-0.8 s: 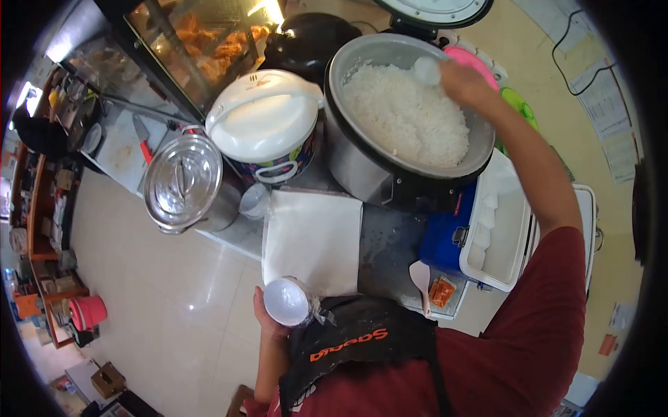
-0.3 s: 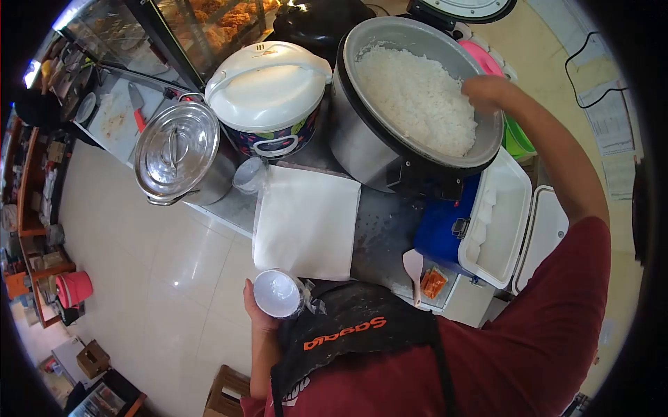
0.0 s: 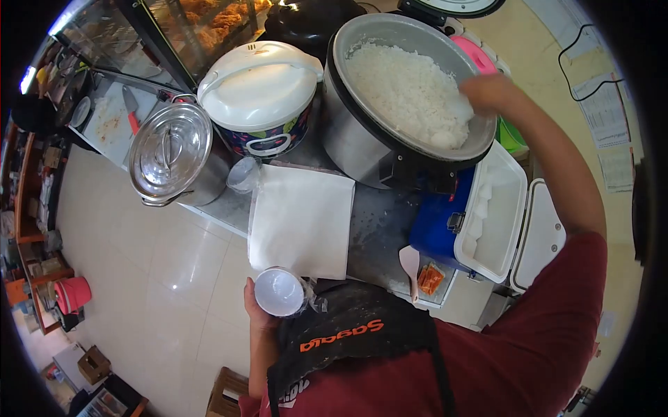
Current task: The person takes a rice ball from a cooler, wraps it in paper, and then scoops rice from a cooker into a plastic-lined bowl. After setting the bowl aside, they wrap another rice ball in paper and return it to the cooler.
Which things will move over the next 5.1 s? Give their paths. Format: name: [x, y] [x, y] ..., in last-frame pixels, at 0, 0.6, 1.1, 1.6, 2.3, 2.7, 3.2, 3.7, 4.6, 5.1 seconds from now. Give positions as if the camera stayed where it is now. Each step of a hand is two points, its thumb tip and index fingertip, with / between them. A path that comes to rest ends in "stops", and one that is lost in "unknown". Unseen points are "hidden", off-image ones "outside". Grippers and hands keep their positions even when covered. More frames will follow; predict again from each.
plastic-lined white bowl: [280, 292] [273, 300] [256, 301] [263, 293] [249, 222] [284, 128] [437, 68] [432, 85] [298, 185] [435, 101]
white rice paddle: [461, 106] [453, 134] [459, 93] [447, 136] [411, 129] [408, 89] [468, 58] [457, 75] [402, 122] [477, 71]
portion of cooked rice: hidden hidden hidden hidden [392, 120] [388, 84] [444, 56] [424, 77] [296, 189] [434, 101]
left hand: [244, 278]/[276, 268] [237, 289]/[267, 277] [218, 291]/[248, 277] [225, 282]/[257, 270] [198, 229]/[241, 198] [225, 119]/[264, 95] [417, 42]/[442, 50] [392, 43]/[431, 60] [254, 168]/[306, 158] [403, 57]/[436, 74]
right hand: [482, 106]/[476, 102] [470, 126]/[455, 121] [473, 97]/[463, 91] [455, 140]/[453, 142] [422, 122]/[420, 126] [430, 91]/[418, 88] [494, 52]/[485, 46] [487, 80]/[479, 71] [422, 123]/[406, 119] [495, 96]/[483, 76]

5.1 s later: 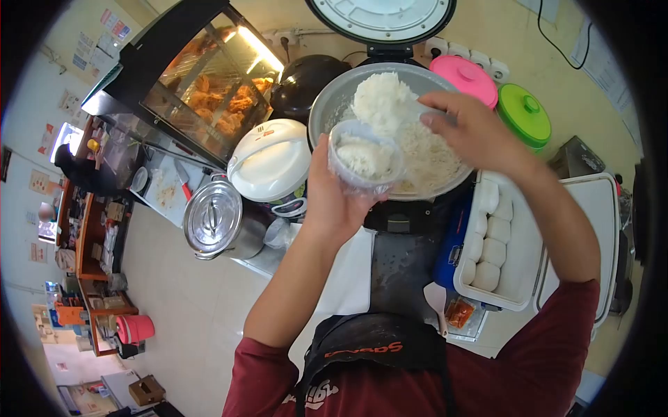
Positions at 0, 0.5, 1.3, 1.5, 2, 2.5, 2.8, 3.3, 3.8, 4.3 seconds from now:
plastic-lined white bowl: [365, 157] [366, 151] [355, 158] [335, 152] [270, 209] [274, 215] [283, 214] [288, 214] [299, 215] [320, 182]
white rice paddle: [405, 108] [412, 119] [382, 124] [353, 139] [416, 172] [409, 159] [396, 173] [396, 148] [378, 164] [385, 121]
portion of cooked rice: [364, 157] [365, 148] [353, 162] [331, 161] [269, 207] [273, 213] [282, 212] [287, 214] [299, 214] [319, 181]
left hand: [320, 136]/[365, 130] [329, 119]/[375, 126] [314, 121]/[361, 126] [293, 126]/[341, 126] [230, 195]/[258, 181] [232, 202]/[265, 187] [240, 201]/[275, 188] [246, 201]/[280, 187] [257, 203]/[290, 188] [274, 169]/[317, 158]
right hand: [429, 125]/[418, 108] [460, 162]/[422, 127] [437, 112]/[439, 138] [393, 138]/[405, 147] [439, 168]/[444, 166] [427, 153]/[437, 151] [412, 166]/[420, 165] [414, 141]/[423, 139] [395, 158]/[408, 157] [413, 123]/[424, 137]

